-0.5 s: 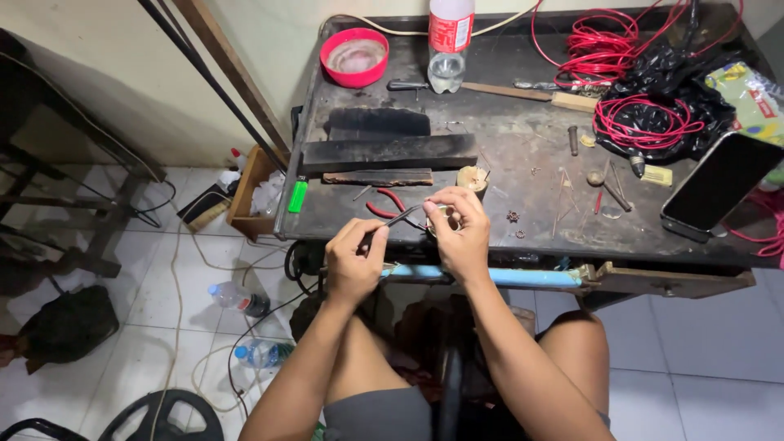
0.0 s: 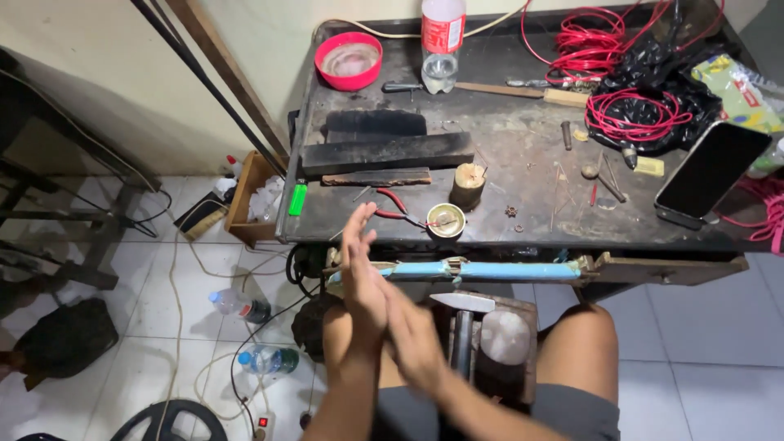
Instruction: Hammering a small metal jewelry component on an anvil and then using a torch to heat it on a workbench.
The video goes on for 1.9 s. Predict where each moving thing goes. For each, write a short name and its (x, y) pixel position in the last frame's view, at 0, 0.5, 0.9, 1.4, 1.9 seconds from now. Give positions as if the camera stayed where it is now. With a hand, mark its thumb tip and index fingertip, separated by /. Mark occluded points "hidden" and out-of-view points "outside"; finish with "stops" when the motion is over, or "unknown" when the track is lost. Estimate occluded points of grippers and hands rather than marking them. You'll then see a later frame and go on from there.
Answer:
thin copper wire piece: hidden hidden (498, 381) (552, 261) hidden
left hand: (352, 245)/(365, 209) (434, 343)/(426, 276) (452, 339)/(462, 281) (514, 316)/(507, 257) (547, 339)/(547, 266)
right hand: (387, 303)/(372, 281) (469, 401)/(443, 354) (507, 383)/(498, 380) (578, 258)/(568, 258) (569, 267)/(551, 241)

